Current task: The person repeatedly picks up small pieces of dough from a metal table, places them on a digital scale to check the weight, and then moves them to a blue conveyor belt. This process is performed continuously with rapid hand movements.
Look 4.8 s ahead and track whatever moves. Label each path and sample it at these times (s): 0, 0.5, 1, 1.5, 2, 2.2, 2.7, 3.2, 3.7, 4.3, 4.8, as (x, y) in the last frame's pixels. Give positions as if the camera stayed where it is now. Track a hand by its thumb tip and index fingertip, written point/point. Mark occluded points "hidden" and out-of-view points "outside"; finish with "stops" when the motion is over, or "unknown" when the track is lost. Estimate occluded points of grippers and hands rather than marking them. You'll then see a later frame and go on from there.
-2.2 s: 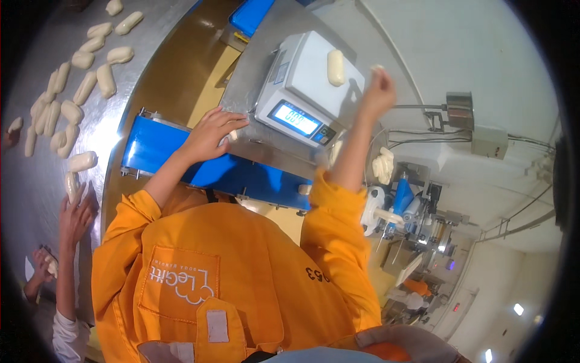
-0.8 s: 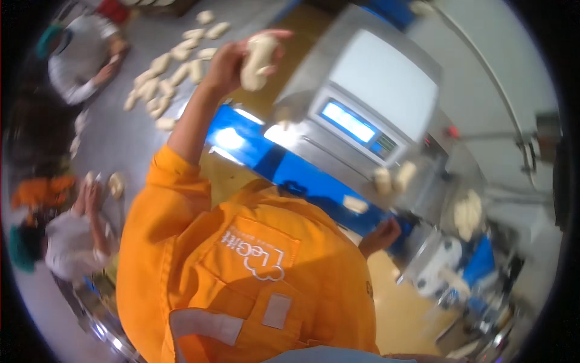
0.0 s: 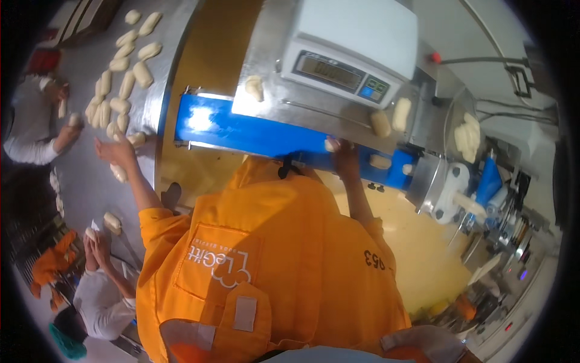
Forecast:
dough log: (332, 144) (403, 166) (357, 11) (357, 11) outside (189, 27) (104, 117) (94, 161) stops
dough log: (380, 162) (380, 162) (380, 162) (346, 153) (414, 118) (365, 14) (336, 8) (363, 24) (161, 78) (83, 158) (83, 158)
dough log: hidden hidden (427, 184) (427, 184) (427, 184) (403, 171) (371, 154) (376, 164) (393, 29) (330, 11) (335, 23)
dough log: hidden hidden hidden hidden hidden hidden (397, 162) (397, 162) (397, 162) (397, 162) (374, 159)
left hand: (121, 129)/(98, 139) (234, 66)/(225, 37) (223, 90)/(222, 68) (332, 8)/(367, 2) outside (162, 39)/(172, 13) (108, 116)/(95, 94) (351, 12)/(370, 16) (144, 86)/(135, 72) (179, 33)/outside (320, 14)/(342, 6)
right hand: (335, 152)/(335, 138) (404, 166)/(428, 147) (392, 156)/(402, 149) (354, 163)/(358, 157) (434, 144)/(444, 129) (417, 81)/(430, 63) (374, 154)/(388, 147) (374, 161)/(381, 153) (397, 60)/(419, 55) (395, 156)/(409, 160) (376, 162)/(382, 156)

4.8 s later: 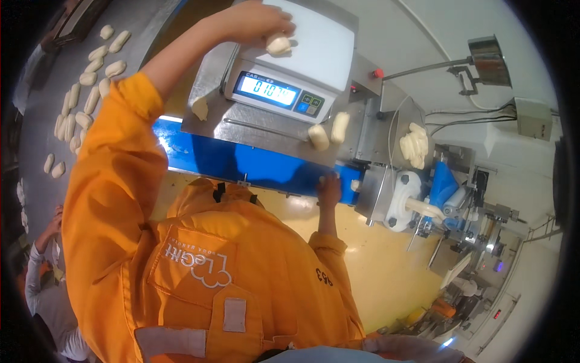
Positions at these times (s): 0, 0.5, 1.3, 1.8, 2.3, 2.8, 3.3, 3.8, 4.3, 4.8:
dough log: (278, 44) (41, 117) (178, 107) (170, 114) (193, 110) (123, 112) (70, 236) (70, 236) hidden hidden
dough log: (324, 180) (370, 66) (292, 28) (292, 28) (292, 28) (292, 28) (292, 28) (292, 28) (294, 27) (128, 59)
dough log: (356, 185) (356, 185) (356, 185) (356, 185) (356, 185) (356, 185) (356, 185) (356, 185) (356, 185) (314, 188)
left hand: (269, 37)/(290, 29) (45, 121)/(42, 112) (211, 119)/(186, 88) (190, 140)/(182, 87) (214, 111)/(208, 92) (122, 115)/(133, 89) (80, 157)/(64, 162) (137, 79)/(106, 66) (286, 25)/outside (121, 64)/(133, 46)
right hand: (325, 181)/(331, 175) (366, 91)/(385, 80) (211, 134)/(215, 116) (229, 133)/(223, 119) (235, 130)/(232, 115) (340, 115)/(330, 107) (360, 94)/(367, 75) (183, 137)/(186, 106) (275, 174)/(273, 164) (308, 184)/(316, 173)

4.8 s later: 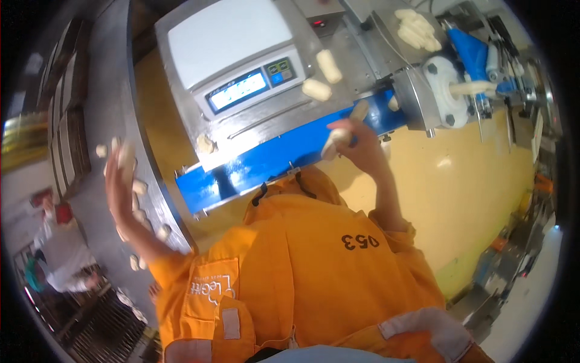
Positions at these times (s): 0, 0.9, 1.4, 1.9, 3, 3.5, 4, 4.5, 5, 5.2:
dough log: (335, 142) (213, 27) (143, 103) hidden hidden hidden hidden hidden hidden hidden
dough log: (359, 113) (347, 118) (322, 21) (211, 32) hidden hidden hidden hidden hidden hidden
dough log: (394, 103) (394, 103) (378, 107) (367, 110) (230, 35) (230, 35) (167, 62) (153, 229) hidden hidden
dough log: hidden hidden hidden hidden (378, 106) (383, 105) (341, 42) (227, 30) stops
left hand: (124, 166)/(122, 149) (173, 54)/(191, 24) (137, 109)/(135, 95) (105, 214)/(80, 220) (113, 229)/(106, 221) (187, 71)/(197, 43) (162, 63)/(166, 47) (142, 241)/(138, 228) (119, 234)/(93, 244) (160, 122)/(138, 104)
right hand: (335, 140)/(336, 125) (340, 123)/(353, 116) (328, 26)/(336, 9) (367, 110)/(384, 115) (354, 74)/(363, 64) (375, 106)/(392, 106) (338, 46)/(348, 28) (191, 217)/(177, 201) (350, 87)/(350, 79) (384, 105)/(395, 109)

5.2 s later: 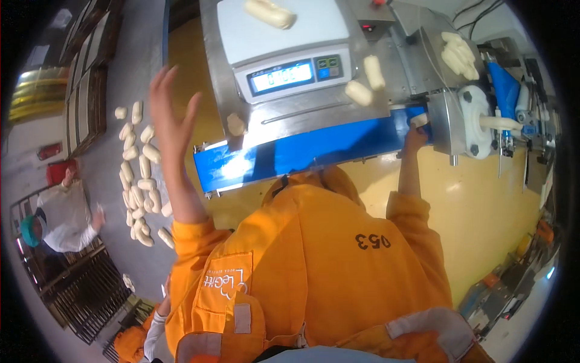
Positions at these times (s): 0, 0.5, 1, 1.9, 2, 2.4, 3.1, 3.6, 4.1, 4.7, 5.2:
dough log: (269, 13) (185, 60) hidden hidden hidden hidden hidden hidden hidden hidden hidden
dough log: (419, 121) (403, 125) outside (244, 13) (247, 16) (178, 52) hidden hidden hidden hidden hidden
dough log: hidden hidden hidden (413, 118) (413, 118) (415, 119) (371, 21) (236, 16) (236, 16) (101, 174) hidden
dough log: (373, 73) (373, 73) (373, 73) (373, 73) (373, 73) (373, 73) (373, 73) (370, 64) (401, 72) (274, 18) (274, 18)
left hand: (185, 102)/(164, 80) (178, 76)/(171, 58) (112, 218)/(93, 216) (222, 16)/outside (234, 18)/(253, 1) (169, 69)/(158, 48) (145, 180)/(127, 192) (163, 172)/(146, 169) (215, 48)/(206, 27) (103, 179)/(95, 172) (199, 148)/(195, 128)
right hand: (404, 115)/(413, 120) (406, 124)/(406, 125) (346, 41)/(374, 4) (400, 108)/(407, 132) (403, 107)/(410, 132) (410, 107)/(414, 125) (391, 38)/(380, 34) (365, 68)/(376, 65) (407, 67)/(398, 61) (240, 139)/(237, 125) (245, 134)/(241, 127)

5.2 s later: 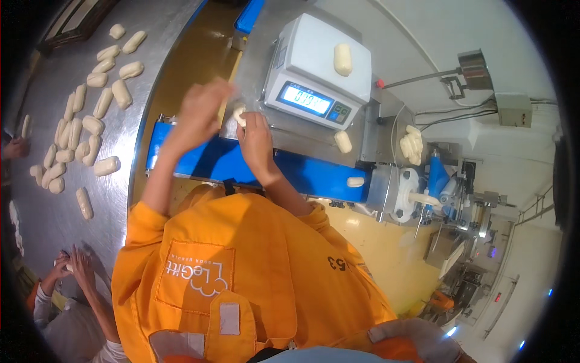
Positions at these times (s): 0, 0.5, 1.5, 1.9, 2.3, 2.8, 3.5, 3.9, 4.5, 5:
dough log: (343, 59) (343, 59) (343, 59) (343, 59) (343, 59) (350, 66) (379, 118) (343, 106) (286, 130) (176, 189)
dough log: (355, 181) (355, 181) (355, 181) (355, 181) (355, 181) (355, 181) (355, 181) (355, 181) (292, 166) (387, 81)
small dough scrap: (240, 117) (245, 138) (349, 58) (349, 58) (349, 58) (344, 78) (335, 113) hidden hidden hidden
left hand: (205, 111)/(220, 90) (234, 124)/(247, 117) (233, 124)/(249, 115) (236, 130)/(252, 111) (270, 89)/(288, 69) (332, 60)/(356, 60) (349, 108)/(342, 95) (285, 96)/(300, 96) (63, 157)/(38, 152) (232, 96)/(238, 72)
right hand: (242, 127)/(244, 118) (246, 146)/(248, 139) (370, 68)/(368, 74) (298, 172)/(296, 166) (346, 137)/(348, 133) (319, 163)/(321, 157) (358, 133)/(372, 117) (321, 129)/(328, 120) (278, 171)/(274, 161) (398, 92)/(407, 79)

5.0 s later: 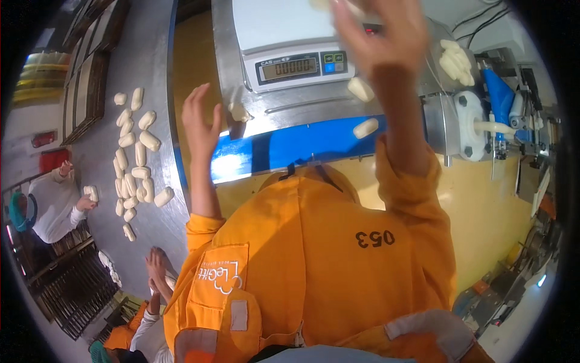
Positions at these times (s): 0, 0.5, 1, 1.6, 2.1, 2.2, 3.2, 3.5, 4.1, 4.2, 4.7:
dough log: (331, 5) (282, 4) (170, 103) (117, 201) (128, 231) (128, 231) (128, 231) (128, 231) hidden hidden hidden
dough log: (365, 128) (360, 126) (381, 145) (301, 5) (301, 5) (301, 5) (305, 6) (173, 64) (132, 218) stops
dough log: outside outside outside outside outside outside outside outside outside outside (218, 35)
dough log: hidden hidden hidden hidden (397, 120) (397, 120) (397, 120) (397, 120) (382, 122) (394, 124) (332, 4)
left hand: (216, 106)/(206, 86) (202, 78)/(196, 59) outside (121, 195)/(105, 194) (372, 97)/(373, 86) (371, 94)/(371, 89) (304, 10)/outside (152, 79)/(146, 71) (172, 97)/(154, 83) (270, 26)/(277, 3) (203, 44)/(200, 27)
right hand: (339, 11)/outside (344, 141)/(340, 133) (385, 137)/(384, 125) (394, 111)/(395, 100) (369, 137)/(366, 124) (378, 136)/(379, 124) (361, 86)/(365, 72) (383, 140)/(386, 126) (386, 136)/(384, 131) (400, 139)/(400, 137) (388, 46)/(379, 33)

